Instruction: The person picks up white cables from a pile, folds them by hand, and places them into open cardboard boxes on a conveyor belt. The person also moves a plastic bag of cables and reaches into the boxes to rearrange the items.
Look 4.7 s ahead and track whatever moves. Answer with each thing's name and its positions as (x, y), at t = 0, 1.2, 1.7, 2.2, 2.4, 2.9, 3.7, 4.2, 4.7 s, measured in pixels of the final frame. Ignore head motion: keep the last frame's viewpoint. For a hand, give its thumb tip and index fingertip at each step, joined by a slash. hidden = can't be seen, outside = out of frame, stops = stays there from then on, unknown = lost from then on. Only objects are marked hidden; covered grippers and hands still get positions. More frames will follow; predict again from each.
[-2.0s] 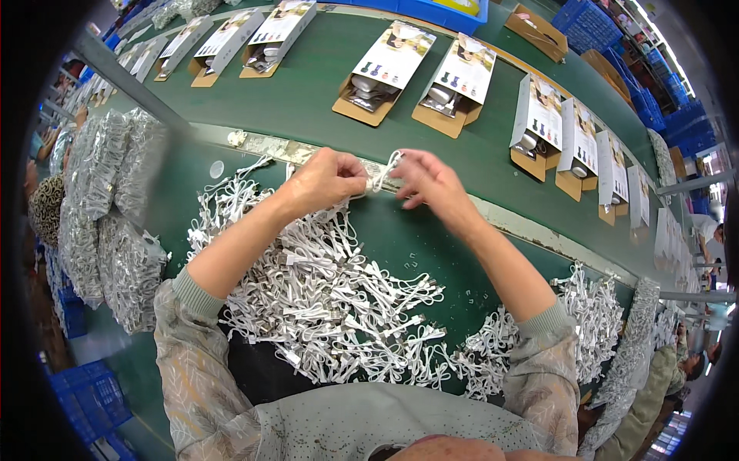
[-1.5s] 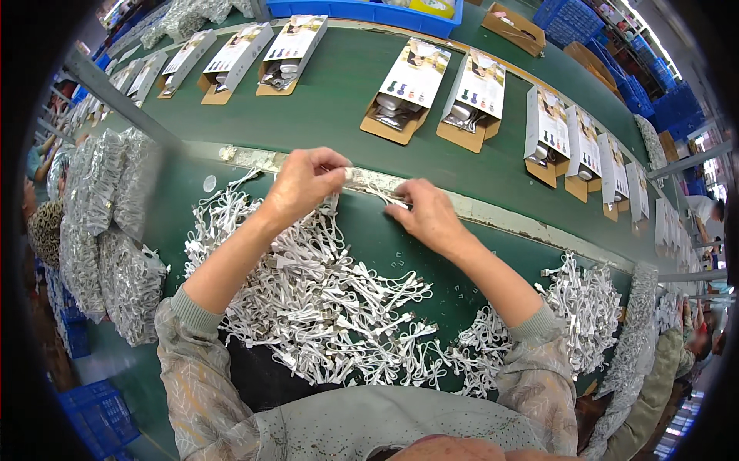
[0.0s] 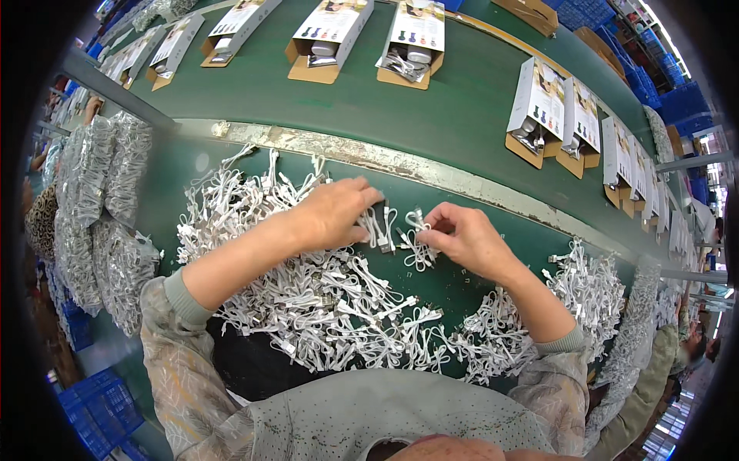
folded white cable: (372, 225) (360, 171) (316, 62) hidden hidden hidden hidden hidden hidden
folded white cable: (388, 229) (388, 229) (388, 229) (388, 229) (388, 229) (346, 127) hidden hidden hidden
folded white cable: (418, 240) (414, 230) (414, 230) (414, 230) (414, 230) (414, 230) (416, 241) (416, 301) (416, 321)
left hand: (361, 229)/(371, 200) (340, 178)/(341, 186) (312, 68)/(312, 72) (372, 147)/(384, 134) (366, 201)/(374, 193) (329, 153)/(320, 154) (409, 221)/(423, 217) (405, 258)/(394, 247) (394, 264)/(384, 264)
right hand: (426, 237)/(433, 226) (397, 75)/(404, 64) (437, 199)/(451, 210) (442, 193)/(454, 205) (442, 191)/(456, 204) (457, 199)/(467, 211) (445, 194)/(453, 204) (454, 224)/(464, 234) (423, 311)/(428, 308)

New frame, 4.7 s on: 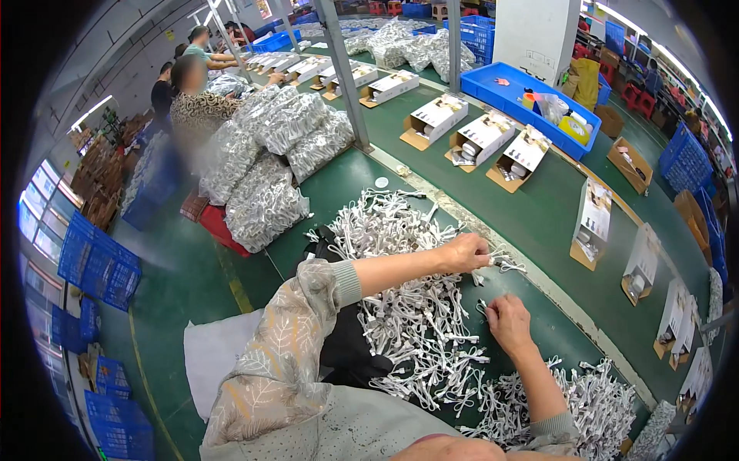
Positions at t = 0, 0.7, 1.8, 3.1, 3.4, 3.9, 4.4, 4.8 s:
folded white cable: (483, 308) (530, 178) hidden hidden hidden hidden hidden hidden
folded white cable: (499, 257) (484, 173) hidden hidden hidden hidden hidden hidden
folded white cable: (513, 266) (502, 237) (503, 234) hidden hidden hidden hidden hidden
folded white cable: hidden hidden hidden hidden hidden (489, 300) (526, 259) (510, 176)
folded white cable: hidden hidden hidden hidden hidden (461, 279) (438, 225) (448, 211)
left hand: (486, 259)/(479, 261) (479, 178)/(474, 183) (460, 234)/(462, 232) (468, 141)/(464, 136) (453, 255)/(463, 233) (450, 274)/(456, 271) (440, 226)/(441, 228) (449, 209)/(453, 210)
right hand: (487, 309)/(492, 309) (529, 184)/(529, 184) (514, 237)/(516, 226) (411, 230)/(411, 206) (431, 279)/(433, 258) (482, 309)/(495, 306) (526, 254)/(525, 259) (517, 191)/(519, 186)

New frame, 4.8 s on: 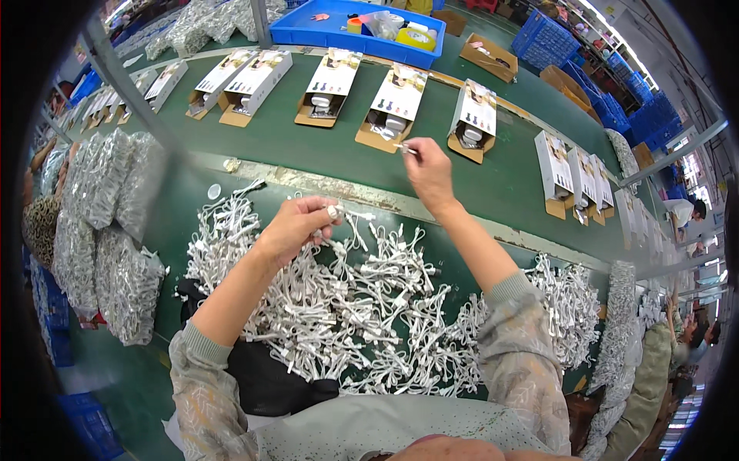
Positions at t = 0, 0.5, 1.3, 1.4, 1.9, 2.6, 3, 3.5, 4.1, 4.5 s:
folded white cable: (330, 216) (340, 196) (331, 109) hidden hidden hidden hidden hidden hidden hidden
folded white cable: hidden hidden hidden hidden (385, 233) (393, 161) (389, 123) hidden hidden hidden
folded white cable: hidden hidden (358, 228) (358, 228) (354, 240) (349, 210) (335, 174) (301, 126) (343, 116) (373, 122)
folded white cable: hidden hidden hidden hidden hidden (375, 210) (378, 201) (371, 204) (383, 184) (385, 188)
folded white cable: hidden hidden hidden hidden hidden hidden (364, 191) (364, 191) (376, 169) (378, 176)
left hand: (331, 215)/(337, 211) (341, 192)/(348, 190) (325, 118)/(334, 113) (332, 118)/(340, 114) (349, 214)/(356, 207) (336, 213)/(333, 213) (324, 179)/(321, 184) (302, 135)/(299, 139) (343, 123)/(343, 126) (370, 124)/(374, 126)
right hand: (406, 154)/(407, 148) (380, 174)/(379, 175) (432, 122)/(425, 128) (440, 118)/(430, 127) (392, 230)/(382, 224) (402, 173)/(395, 176) (394, 119)/(388, 124) (375, 213)/(383, 211) (390, 190)/(394, 193) (392, 195)/(398, 195)

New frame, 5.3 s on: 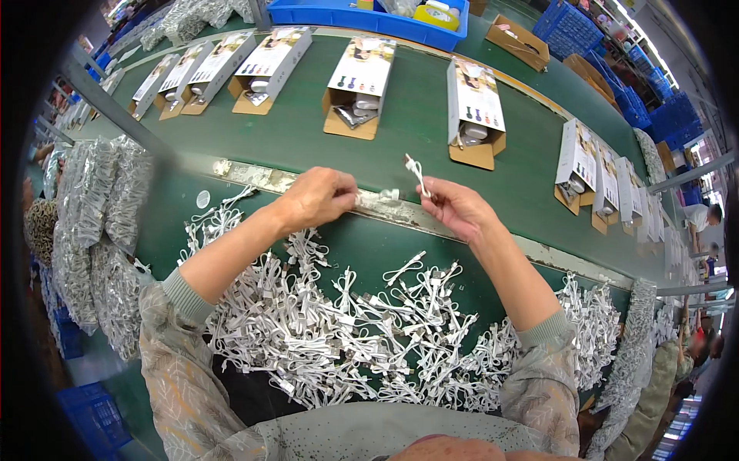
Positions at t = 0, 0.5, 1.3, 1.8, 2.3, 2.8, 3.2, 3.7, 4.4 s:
folded white cable: (417, 175) (392, 115) hidden hidden hidden hidden hidden hidden hidden
folded white cable: (375, 196) (286, 116) hidden hidden hidden hidden hidden hidden hidden
folded white cable: (404, 269) (404, 269) (404, 269) (401, 267) (297, 141) (352, 111) hidden hidden hidden
folded white cable: hidden hidden hidden (435, 279) (381, 125) hidden hidden hidden hidden
folded white cable: hidden hidden hidden hidden hidden hidden hidden (336, 324) (302, 179)
folded white cable: hidden hidden hidden hidden hidden hidden hidden (251, 264) (232, 250)
left hand: (350, 195)/(348, 196) (285, 133)/(287, 139) (392, 197)/(382, 197) (377, 270)/(372, 264) (289, 156)/(285, 165) (357, 119)/(353, 126) (289, 251)/(315, 234) (243, 266)/(236, 259) (219, 252)/(217, 250)
right hand: (424, 180)/(419, 184) (391, 120)/(397, 116) (451, 172)/(452, 183) (457, 275)/(454, 271) (383, 140)/(377, 144) (384, 149)/(381, 157) (331, 299)/(329, 288) (348, 324)/(342, 311) (303, 194)/(307, 198)

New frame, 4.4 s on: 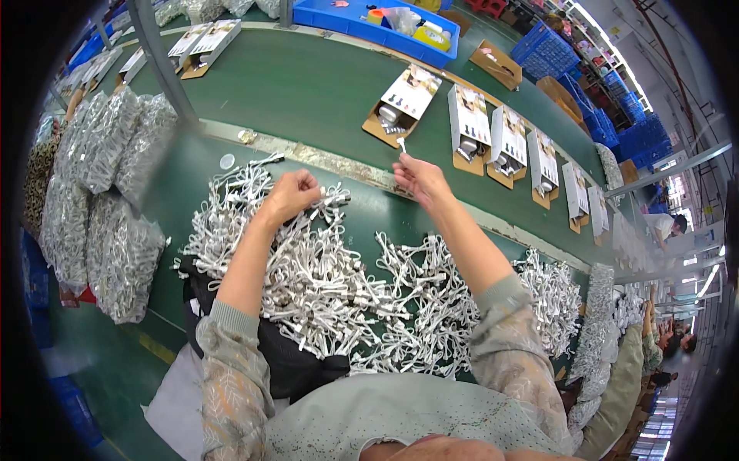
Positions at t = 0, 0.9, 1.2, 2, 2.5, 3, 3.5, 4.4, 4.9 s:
folded white cable: (330, 192) (333, 197) (369, 208) (415, 165) hidden hidden hidden hidden hidden
folded white cable: hidden hidden hidden hidden hidden hidden hidden (484, 358) (538, 155)
left hand: (317, 193)/(311, 192) (324, 191)/(319, 192) (363, 202)/(355, 203) (411, 162)/(406, 163) (425, 213)/(424, 195) (455, 428)/(471, 406) (463, 414)/(472, 404) (437, 387)/(442, 374) (469, 328)/(462, 319)
right hand: (401, 155)/(399, 159) (449, 412)/(447, 420) (440, 419)/(435, 421) (466, 357)/(461, 363) (481, 397)/(483, 398) (482, 408)/(493, 395) (507, 401)/(512, 393) (497, 355)/(491, 346) (537, 166)/(535, 161)

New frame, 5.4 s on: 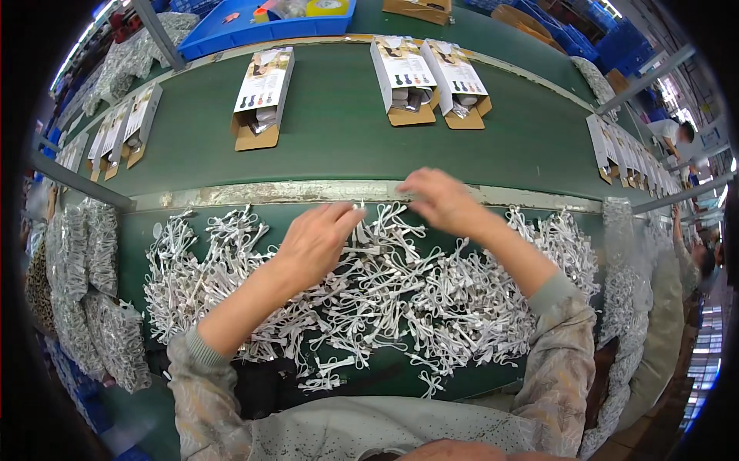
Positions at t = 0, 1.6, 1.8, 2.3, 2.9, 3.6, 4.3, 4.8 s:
folded white cable: (359, 221) (428, 151) (448, 121) hidden hidden hidden hidden hidden
folded white cable: hidden hidden hidden (511, 220) (445, 207) (363, 115) hidden hidden
folded white cable: hidden hidden hidden hidden (395, 224) (329, 218) (341, 219) (324, 150)
folded white cable: hidden hidden hidden hidden (380, 211) (314, 208) (324, 208) (407, 129)
left hand: (343, 235)/(360, 219) (425, 166)/(416, 175) (452, 123)/(451, 130) (478, 210)/(466, 182) (390, 239)/(385, 240) (325, 224)/(328, 242) (335, 229)/(336, 242) (326, 163)/(325, 170)
right hand: (417, 201)/(409, 188) (537, 121)/(542, 123) (531, 154)/(531, 155) (515, 232)/(524, 222) (445, 214)/(448, 228) (368, 105)/(372, 110) (371, 180)/(374, 163) (411, 140)/(407, 149)

